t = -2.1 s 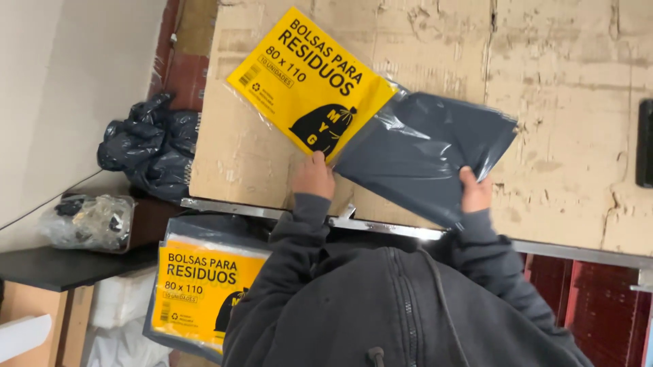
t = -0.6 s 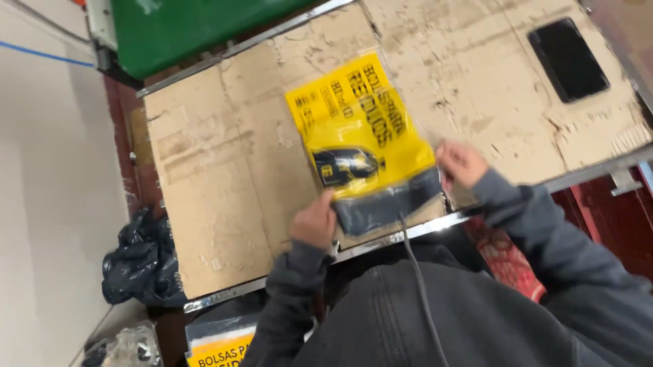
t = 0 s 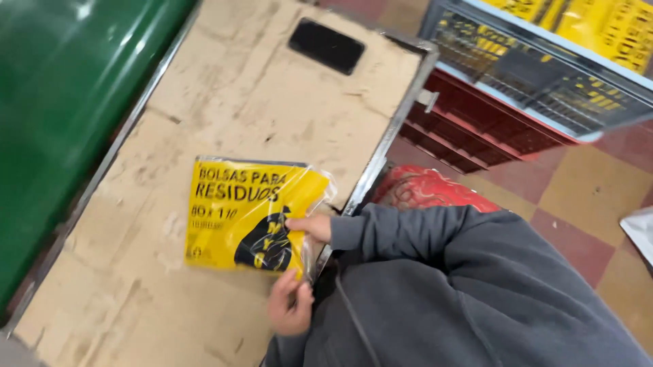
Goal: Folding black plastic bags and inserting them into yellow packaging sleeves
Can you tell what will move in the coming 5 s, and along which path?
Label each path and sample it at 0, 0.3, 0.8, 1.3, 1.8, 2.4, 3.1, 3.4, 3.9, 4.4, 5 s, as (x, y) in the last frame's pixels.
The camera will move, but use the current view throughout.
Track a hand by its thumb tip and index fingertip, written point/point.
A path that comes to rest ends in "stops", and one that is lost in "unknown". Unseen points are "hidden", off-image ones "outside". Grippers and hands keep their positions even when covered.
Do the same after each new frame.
yellow packaging sleeve: (255, 215) (377, 170) outside hidden hidden hidden hidden hidden hidden hidden hidden
left hand: (303, 284)/(293, 270) (294, 281)/(293, 272) (301, 269)/(302, 262) (257, 269)/(262, 285) (242, 258)/(245, 272) (238, 260)/(242, 274) (169, 206)/(169, 206) (102, 200)/(114, 200) (52, 233)/(77, 215) (135, 327)/(153, 329) outside
right hand: (288, 221)/(288, 224) (387, 179)/(380, 173) outside/(501, 30) (284, 215)/(301, 215) (257, 225)/(256, 219) (257, 221)/(254, 218) (261, 225)/(273, 217) (256, 229)/(278, 221) (255, 226)/(278, 218) (245, 187)/(222, 155) (349, 178)/(338, 174)

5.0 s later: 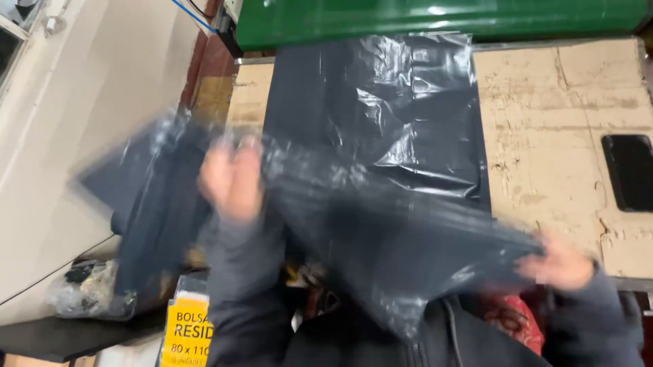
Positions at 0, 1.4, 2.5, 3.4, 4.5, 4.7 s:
black plastic bags: (352, 183) (378, 144) (381, 139) (377, 138) (385, 164) (386, 165)
left hand: (245, 164)/(234, 154) (387, 148)/(382, 122) (260, 93)/(290, 97) (283, 92)/(289, 85) (378, 176)/(368, 146) (328, 194)/(308, 162)
right hand: (520, 255)/(514, 242) (465, 97)/(496, 80) (494, 102)/(486, 94) (482, 79)/(482, 75) (391, 169)/(403, 139) (453, 163)/(477, 138)

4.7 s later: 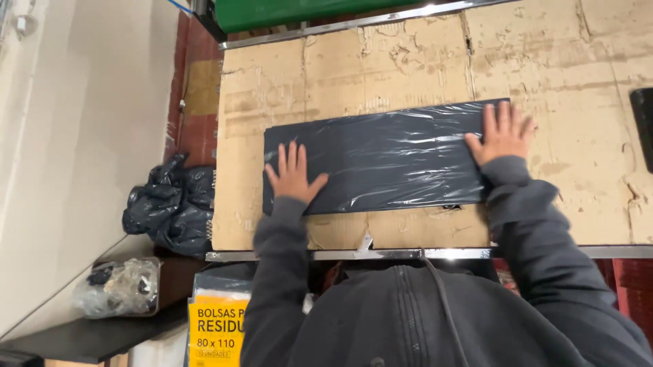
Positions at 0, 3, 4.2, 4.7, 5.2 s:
yellow packaging sleeve: (216, 332) (216, 340) (314, 123) (325, 108) (321, 117)
black plastic bags: (388, 158) (437, 172) (450, 198) (384, 211) (386, 208)
left hand: (329, 182)/(305, 150) (206, 339)/(210, 345) (358, 161)/(355, 156) (311, 193)/(302, 174) (314, 203)/(313, 181)
right hand: (461, 137)/(485, 106) (485, 167)/(483, 161) (496, 198)/(498, 196) (445, 239)/(439, 242) (405, 135)/(405, 140)

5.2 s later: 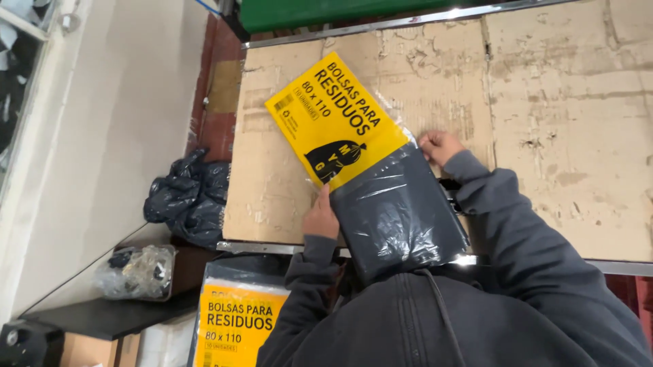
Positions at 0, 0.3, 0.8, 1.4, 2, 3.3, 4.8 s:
yellow packaging sleeve: (337, 120) (343, 123) (405, 189) (437, 146) outside hidden hidden
black plastic bags: (396, 214) (397, 218) (413, 263) hidden hidden hidden hidden
left hand: (325, 204)/(326, 182) (329, 207)/(331, 183) (363, 268)/(367, 247) (409, 235)/(423, 226) (408, 250)/(418, 236) (370, 165)/(372, 159) (374, 170)/(372, 170)
right hand: (420, 143)/(419, 147) (421, 148)/(427, 152) (475, 257)/(479, 266) (455, 227)/(424, 242) outside (502, 177)/(511, 195) (456, 162)/(460, 153)

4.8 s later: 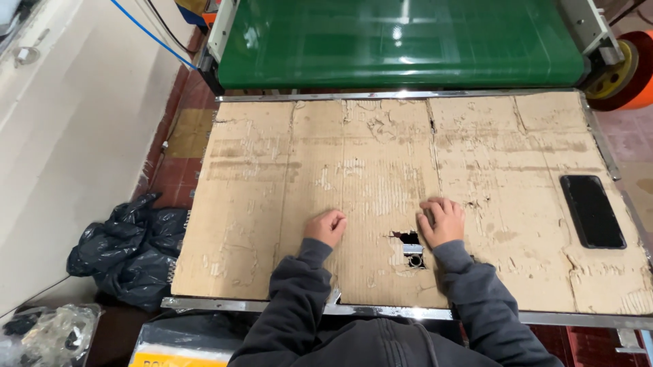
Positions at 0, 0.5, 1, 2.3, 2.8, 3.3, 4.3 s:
black plastic bags: hidden hidden hidden (330, 72) (327, 188) (328, 198) (365, 204)
left hand: (345, 220)/(342, 220) (345, 221)/(342, 220) (354, 199)/(351, 201) (294, 103)/(296, 119) (232, 275)/(241, 271) (225, 127)/(224, 125) (257, 267)/(249, 259)
right hand: (419, 216)/(422, 207) (419, 216)/(422, 208) (418, 216)/(421, 209) (427, 216)/(434, 224) (434, 218)/(440, 209) (484, 221)/(471, 208) (473, 254)/(475, 243)

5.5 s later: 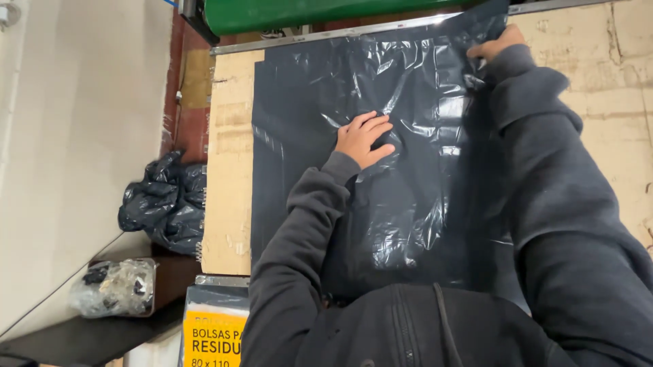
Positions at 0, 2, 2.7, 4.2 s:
black plastic bags: (383, 163) (390, 200) (391, 229) (454, 215)
left hand: (391, 146)/(391, 128) (255, 159)/(252, 159) (378, 236)/(375, 212) (370, 210)/(364, 214)

